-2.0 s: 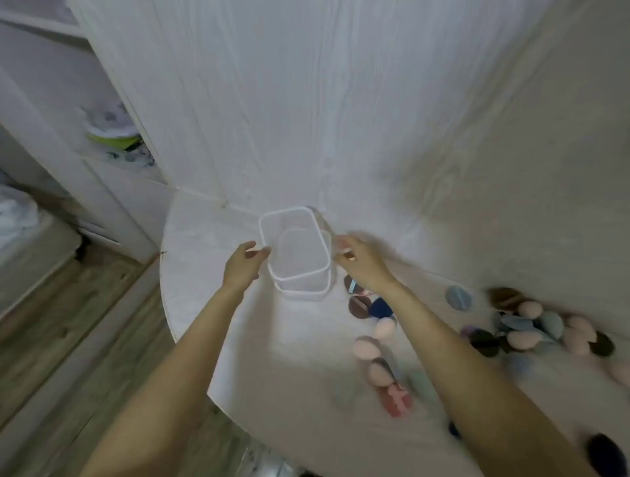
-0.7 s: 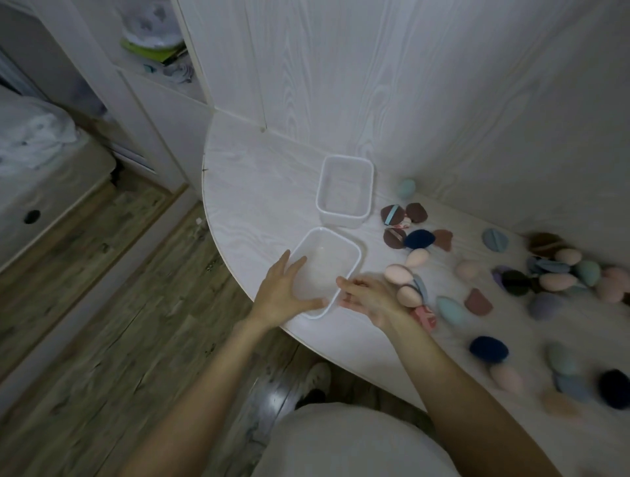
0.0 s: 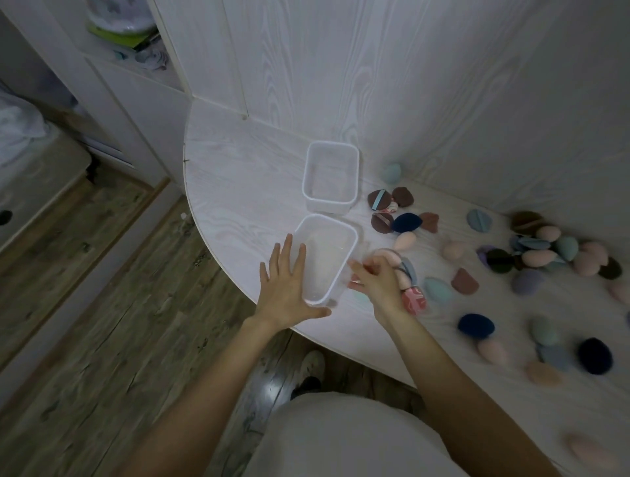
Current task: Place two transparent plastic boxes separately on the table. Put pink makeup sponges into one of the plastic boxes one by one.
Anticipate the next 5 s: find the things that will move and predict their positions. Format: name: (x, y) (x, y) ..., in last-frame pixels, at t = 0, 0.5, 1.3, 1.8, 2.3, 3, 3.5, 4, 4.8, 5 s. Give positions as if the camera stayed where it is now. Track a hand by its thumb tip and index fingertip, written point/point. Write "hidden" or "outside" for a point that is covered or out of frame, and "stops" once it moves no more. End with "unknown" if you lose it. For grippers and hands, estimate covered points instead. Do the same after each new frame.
clear plastic box with hinged lid: (322, 259) (325, 254) (338, 239) (342, 234) stops
pink makeup sponge: (387, 257) (387, 257) hidden hidden (413, 245) (318, 261) (314, 279) hidden hidden hidden
pink makeup sponge: (402, 279) (402, 279) (402, 279) (402, 279) (430, 264) (379, 259) (352, 255) (334, 259) (348, 258) (348, 258)
pink makeup sponge: (405, 241) (405, 241) (405, 241) (405, 241) (405, 241) (405, 241) (405, 241) (405, 241) (416, 240) (365, 246)
left hand: (333, 309)/(301, 242) (279, 211)/(288, 213) (292, 199)/(274, 175) (400, 268)/(404, 260) (409, 247)/(407, 232) (313, 265)/(325, 254) (324, 286)/(325, 271) (325, 272)/(332, 245) (329, 276)/(328, 259) (329, 277)/(327, 261)
right hand: (350, 261)/(355, 264) (347, 266)/(365, 236) (359, 264)/(383, 249) (437, 295)/(436, 286) (433, 281)/(441, 272) (374, 267)/(378, 251) (354, 262)/(354, 245) (341, 251)/(347, 264) (415, 250)/(415, 229) (371, 250)/(358, 233)

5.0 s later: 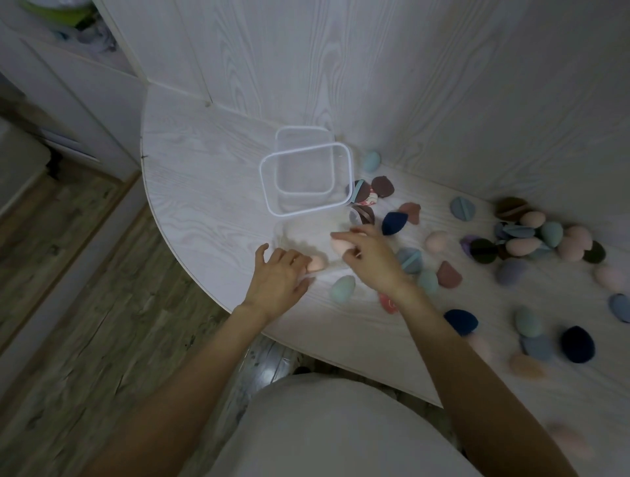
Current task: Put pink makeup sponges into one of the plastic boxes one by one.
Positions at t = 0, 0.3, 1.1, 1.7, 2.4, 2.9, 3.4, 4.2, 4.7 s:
pink makeup sponge: (343, 245) (331, 252) (332, 259) hidden hidden (324, 262) stops
pink makeup sponge: (437, 242) (437, 242) (437, 242) (437, 242) (367, 240) (348, 254) stops
pink makeup sponge: (570, 440) (570, 440) (570, 440) (570, 440) (570, 440) hidden hidden (549, 400) (559, 409)
left hand: (306, 281)/(303, 263) (306, 282)/(302, 266) (308, 284)/(308, 264) (333, 281)/(333, 257) (330, 274)/(333, 262) (327, 275)/(328, 270) (332, 278)/(331, 264) (468, 355)/(489, 342) (495, 361)/(493, 341)
right hand: (348, 250)/(333, 232) (331, 256)/(329, 243) (336, 248)/(333, 249) (385, 240)/(377, 233) (370, 250)/(363, 225) (349, 252)/(344, 252) (357, 249)/(357, 252) (552, 410)/(554, 389) (563, 411)/(563, 393)

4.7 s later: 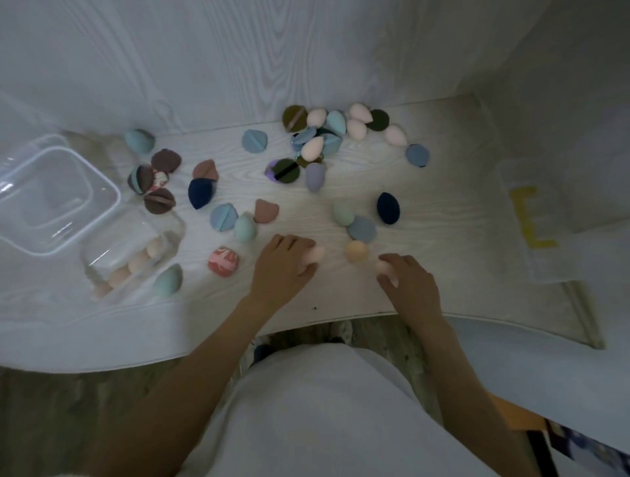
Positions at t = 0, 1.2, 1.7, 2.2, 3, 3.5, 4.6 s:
pink makeup sponge: (314, 255) hidden hidden hidden hidden hidden (90, 280)
pink makeup sponge: (386, 269) (103, 254) (101, 264) (99, 263) (103, 264) stops
left hand: (315, 265)/(310, 249) (84, 285)/(89, 271) (118, 310)/(88, 270) (93, 296)/(83, 269) (83, 278)/(90, 282) (41, 271)/(53, 256) (318, 152)/(319, 140)
right hand: (382, 271)/(381, 256) (106, 258)/(109, 242) (108, 266)/(101, 253) (104, 267)/(99, 253) (103, 273)/(101, 258) (88, 249)/(85, 241) (354, 133)/(354, 114)

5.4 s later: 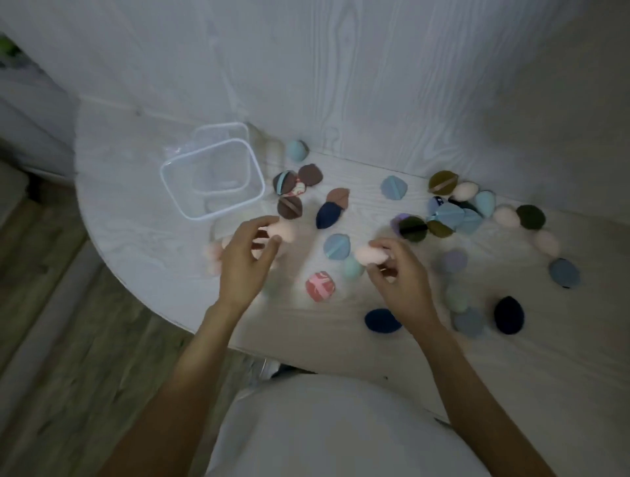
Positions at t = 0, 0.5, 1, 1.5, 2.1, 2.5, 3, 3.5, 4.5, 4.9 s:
pink makeup sponge: (282, 231) (252, 234) (250, 238) (251, 237) (253, 239) (251, 237) stops
pink makeup sponge: (371, 255) (283, 234) (254, 221) (259, 225) (263, 230) (261, 228) (265, 231) stops
pink makeup sponge: (465, 191) (465, 191) (465, 191) (465, 191) (465, 191) (465, 191) (465, 191) (465, 191) (305, 249) (200, 242)
pink makeup sponge: (545, 243) (545, 243) (545, 243) (545, 243) (545, 243) (545, 243) (545, 243) (544, 242) (379, 274) (273, 227)
left hand: (278, 237)/(277, 220) (245, 241)/(249, 231) (250, 244)/(250, 229) (261, 258)/(246, 232) (259, 272)/(249, 229) (260, 263)/(248, 225) (378, 245)/(382, 237) (468, 205)/(471, 189) (317, 255)/(299, 237) (203, 247)/(187, 229)
right hand: (370, 266)/(371, 245) (290, 246)/(288, 226) (260, 229)/(261, 214) (278, 235)/(267, 229) (265, 232)/(269, 229) (261, 226)/(263, 222) (434, 275)/(430, 268) (548, 257)/(550, 232) (385, 279)/(377, 259) (273, 237)/(269, 217)

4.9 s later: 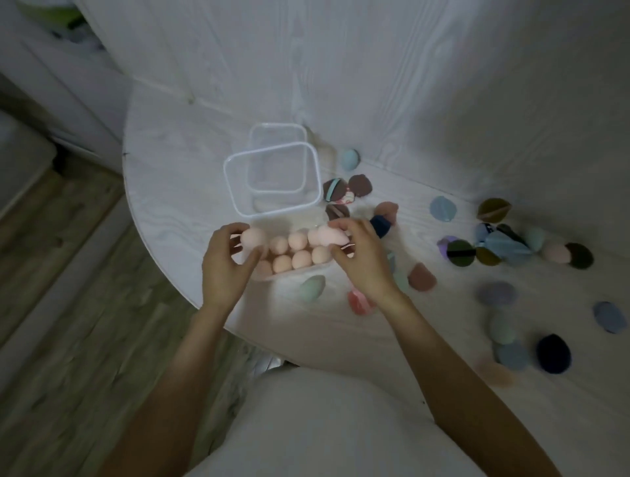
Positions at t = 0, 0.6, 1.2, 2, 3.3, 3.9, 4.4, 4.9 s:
pink makeup sponge: (254, 241) (261, 231) (261, 230) (261, 228) (260, 232) (265, 236) (270, 239) (270, 239)
pink makeup sponge: (333, 235) (321, 226) (321, 226) (317, 226) (273, 229) (284, 235) stops
left hand: (261, 247)/(248, 227) (262, 241)/(256, 227) (242, 260)/(250, 253) (259, 249)/(267, 236) (277, 282)/(273, 236) (285, 280)/(280, 230) (439, 286)/(440, 272) (444, 296)/(445, 275)
right hand: (332, 246)/(331, 225) (322, 237)/(322, 219) (322, 239)/(323, 220) (319, 237)/(318, 218) (282, 227)/(280, 222) (293, 232)/(283, 221) (519, 293)/(512, 284) (561, 276)/(549, 260)

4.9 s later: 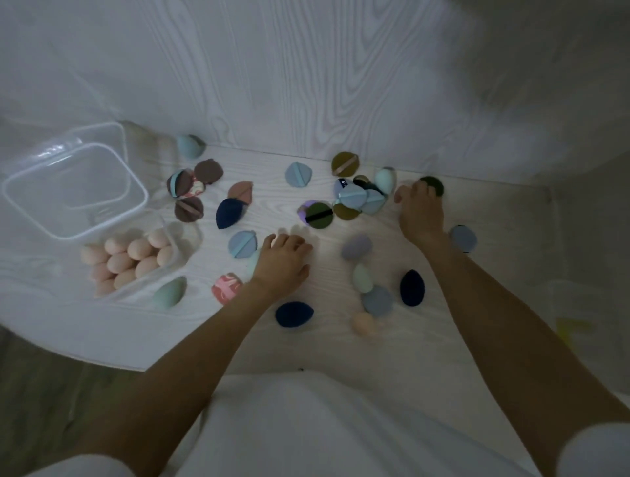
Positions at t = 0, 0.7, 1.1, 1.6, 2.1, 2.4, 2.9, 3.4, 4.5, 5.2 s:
clear plastic box with hinged lid: (120, 250) (120, 250) (120, 250) (123, 248) (137, 253) (139, 252) (139, 252) (139, 252) (139, 252) (130, 251)
pink makeup sponge: (404, 194) (207, 255) (123, 227) (133, 243) (149, 242) (156, 242) stops
peach-orange makeup sponge: (365, 324) (365, 324) (365, 324) (365, 324) (365, 324) (365, 324) (353, 318) (170, 237) (149, 241) (156, 239)
left hand: (307, 262)/(309, 241) (139, 303)/(129, 273) (116, 266)/(114, 239) (126, 295)/(124, 252) (143, 299)/(141, 254) (169, 294)/(180, 269) (244, 318)/(254, 302) (161, 285)/(147, 242) (166, 289)/(157, 246) (36, 215)/(35, 205)
right hand: (414, 212)/(403, 200) (205, 265)/(207, 255) (126, 238)/(122, 219) (131, 230)/(141, 237) (145, 242)/(155, 241) (218, 270)/(217, 261) (354, 331)/(350, 309) (177, 250)/(171, 226) (178, 236)/(180, 247) (119, 149)/(139, 136)

